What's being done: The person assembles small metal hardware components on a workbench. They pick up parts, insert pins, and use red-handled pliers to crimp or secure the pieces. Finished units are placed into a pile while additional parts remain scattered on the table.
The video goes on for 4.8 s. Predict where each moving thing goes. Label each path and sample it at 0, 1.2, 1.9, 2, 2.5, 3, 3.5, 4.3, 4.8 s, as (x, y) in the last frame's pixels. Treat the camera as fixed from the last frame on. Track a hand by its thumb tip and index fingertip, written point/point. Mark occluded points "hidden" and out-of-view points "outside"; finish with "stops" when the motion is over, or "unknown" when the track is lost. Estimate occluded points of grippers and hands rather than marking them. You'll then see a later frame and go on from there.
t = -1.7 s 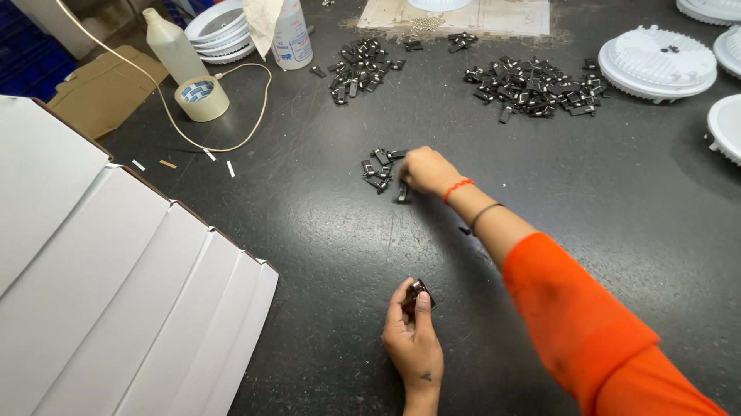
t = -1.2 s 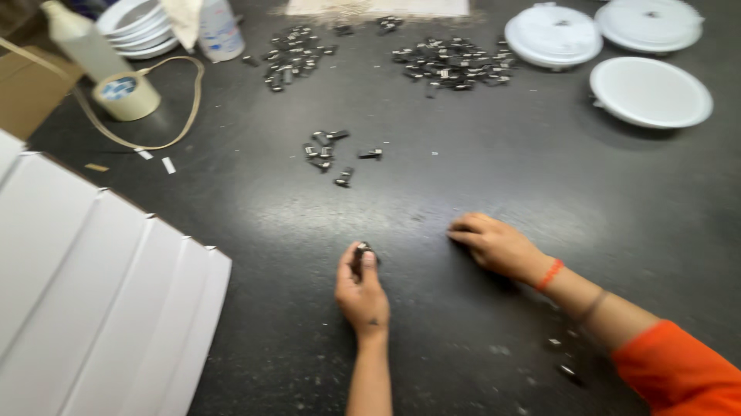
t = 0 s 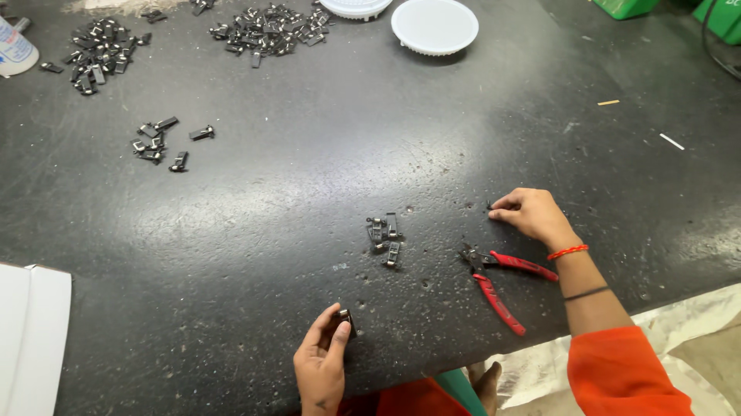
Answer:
red-handled pliers: (492, 273) (492, 273) (480, 307) (462, 353) (447, 374) (502, 283) stops
black spring clip: (345, 322) hidden (364, 354) (367, 356) (382, 363) hidden hidden (384, 353) (407, 358)
small black pin: (489, 207) (401, 339) (394, 332) (400, 336) (416, 345) (407, 333) (404, 337) (400, 342) (408, 343)
left hand: (345, 326)/(338, 306) (398, 355)/(398, 342) (389, 341)/(391, 330) (393, 346)/(396, 337) (409, 354)/(408, 347) (397, 336)/(406, 331) (397, 349)/(404, 353) (380, 353)/(376, 328) (400, 367)/(399, 343)
right hand: (496, 214)/(500, 205) (413, 349)/(406, 346) (484, 322)/(472, 286) (462, 358)/(441, 316) (451, 387)/(426, 344) (478, 300)/(483, 267) (413, 364)/(411, 349) (411, 350)/(406, 340) (419, 347)/(416, 340)

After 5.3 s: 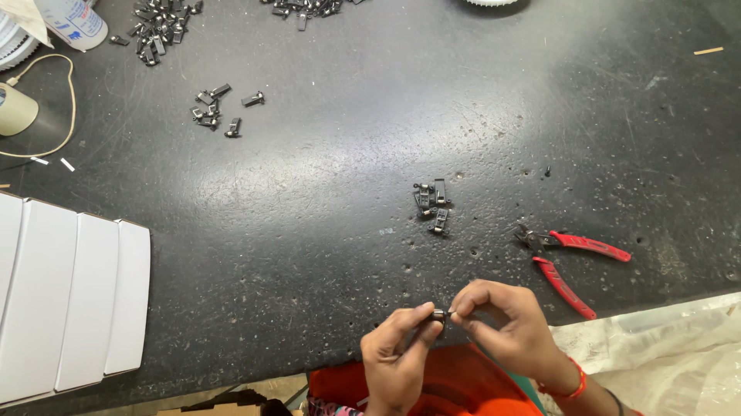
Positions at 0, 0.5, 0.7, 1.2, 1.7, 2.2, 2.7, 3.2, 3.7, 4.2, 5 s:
black spring clip: (439, 319) (437, 319) (436, 320) (433, 315) (432, 313) (427, 323) (429, 324) (429, 328) (432, 325) (427, 325) (398, 304)
small black pin: (449, 313) (447, 308) (445, 309) (442, 311) (443, 305) (458, 297) (451, 304) (443, 310) (441, 311) (439, 312) (475, 256)
left hand: (436, 325)/(431, 306) (430, 319)/(428, 298) (431, 322)/(429, 301) (431, 322)/(426, 311) (429, 318)/(424, 302) (420, 320)/(417, 299) (419, 321)/(421, 302) (420, 323)/(417, 299) (423, 326)/(416, 310) (431, 331)/(420, 323) (391, 298)/(393, 284)
right hand: (462, 322)/(462, 316) (465, 319)/(454, 310) (463, 319)/(454, 310) (458, 311)/(461, 307) (461, 310)/(463, 307) (469, 308)/(462, 295) (451, 322)/(441, 309) (454, 323)/(451, 307) (451, 317)/(450, 304) (453, 313)/(451, 309) (488, 260)/(483, 254)

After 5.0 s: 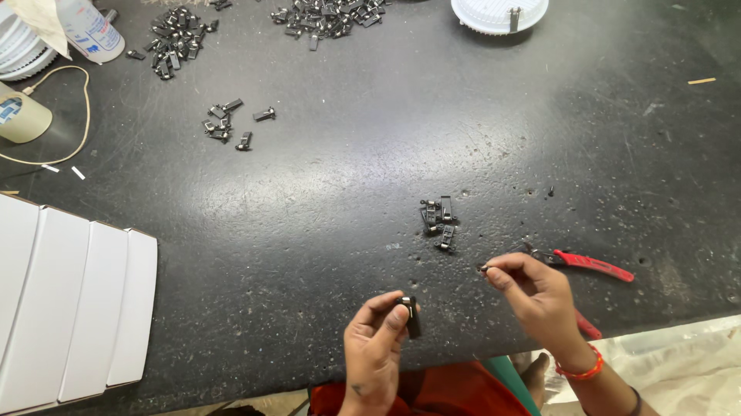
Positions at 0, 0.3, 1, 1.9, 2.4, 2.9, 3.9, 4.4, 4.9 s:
red-handled pliers: (559, 261) (559, 261) (559, 261) (559, 261) (510, 354) (503, 356) (526, 269) stops
black spring clip: (411, 314) (416, 314) (380, 240) (378, 242) (378, 242) (378, 242) (378, 242) (384, 285) (439, 332)
left hand: (400, 310)/(402, 296) (404, 313)/(403, 299) (387, 243)/(374, 228) (441, 304)/(445, 298) (457, 325)/(462, 320) (467, 333)/(468, 328) (388, 264)/(387, 254) (393, 287)/(383, 273) (432, 332)/(432, 305)
right hand: (495, 273)/(490, 268) (516, 258)/(517, 254) (544, 187)/(543, 180) (547, 306)/(571, 238) (502, 360)/(487, 311) (504, 368)/(482, 326) (479, 304)/(478, 298) (456, 304)/(451, 296) (460, 337)/(463, 325)

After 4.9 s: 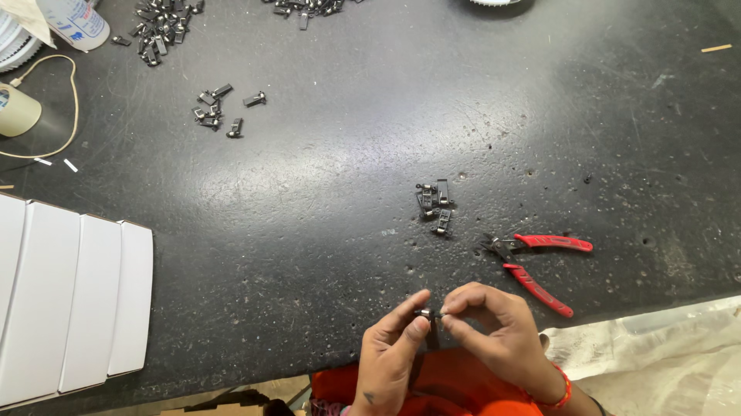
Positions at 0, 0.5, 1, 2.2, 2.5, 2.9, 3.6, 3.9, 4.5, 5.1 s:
red-handled pliers: (520, 255) (520, 255) (520, 255) (520, 255) (520, 255) (520, 255) (520, 255) (519, 276) (495, 320) (539, 252)
black spring clip: (428, 322) (431, 323) (285, 168) (186, 163) stops
black spring clip: (427, 196) (427, 196) (427, 196) (408, 283) (411, 291) (415, 301) (424, 322) (413, 313) (432, 317) (420, 321)
left hand: (423, 321)/(424, 293) (430, 330)/(427, 313) (288, 172)/(290, 164) (417, 272)/(425, 265) (422, 286)/(430, 277) (391, 283)/(404, 277) (439, 304)/(442, 296) (437, 300)/(438, 290) (458, 304)/(461, 299) (452, 290)/(460, 285)
right hand: (452, 325)/(454, 314) (456, 327)/(464, 320) (445, 286)/(444, 271) (425, 291)/(422, 271) (429, 318)/(432, 311) (443, 320)/(443, 314) (480, 317)/(482, 276) (533, 298)/(521, 252) (492, 340)/(482, 289) (515, 266)/(528, 229)

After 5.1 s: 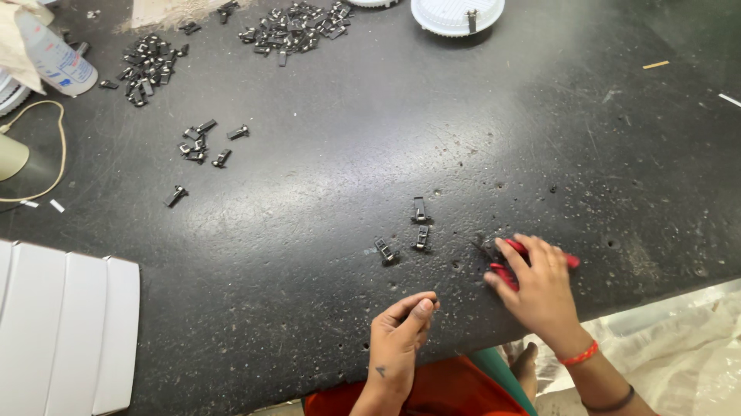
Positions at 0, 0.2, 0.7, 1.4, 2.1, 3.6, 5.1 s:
red-handled pliers: (507, 261) (501, 259) (501, 259) (501, 259) (501, 259) (501, 259) (486, 322)
black spring clip: (397, 332) (395, 333) (388, 336) (396, 319) (402, 318) (191, 85) (191, 85)
black spring clip: (386, 251) (386, 251) (386, 251) (386, 251) (386, 251) (403, 316) (406, 318)
left hand: (428, 303)/(436, 297) (428, 313)/(438, 310) (371, 306)/(383, 283) (389, 316)/(388, 297) (397, 322)/(394, 314) (403, 305)/(408, 289) (431, 302)/(432, 295)
right hand: (486, 276)/(494, 240) (449, 319)/(442, 300) (406, 338)/(407, 328) (417, 311)/(412, 304) (415, 306)/(419, 300) (415, 319)/(411, 324) (490, 335)/(463, 286)

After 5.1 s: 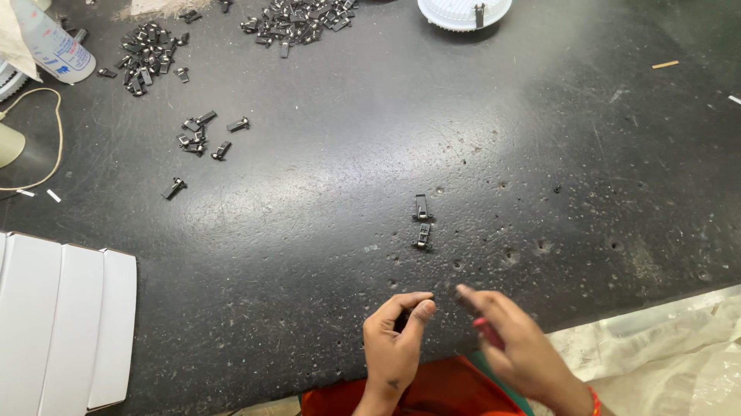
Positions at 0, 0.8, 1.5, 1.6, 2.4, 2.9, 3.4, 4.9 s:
red-handled pliers: (484, 325) (495, 274) (497, 257) stops
black spring clip: (402, 320) (408, 301) (402, 316) (406, 313) (429, 320) (443, 319) (264, 196) (276, 112)
left hand: (428, 304)/(429, 297) (435, 286)/(441, 280) (388, 295)/(396, 275) (388, 300)/(405, 279) (420, 317)/(421, 299) (435, 323)/(431, 306) (274, 200)/(259, 189) (535, 291)/(525, 264)
right hand: (487, 337)/(461, 288) (483, 285)/(491, 245) (425, 328)/(424, 321) (413, 337)/(414, 331) (457, 310)/(455, 300) (461, 314)/(455, 306) (555, 183)/(561, 174) (566, 144)/(597, 111)

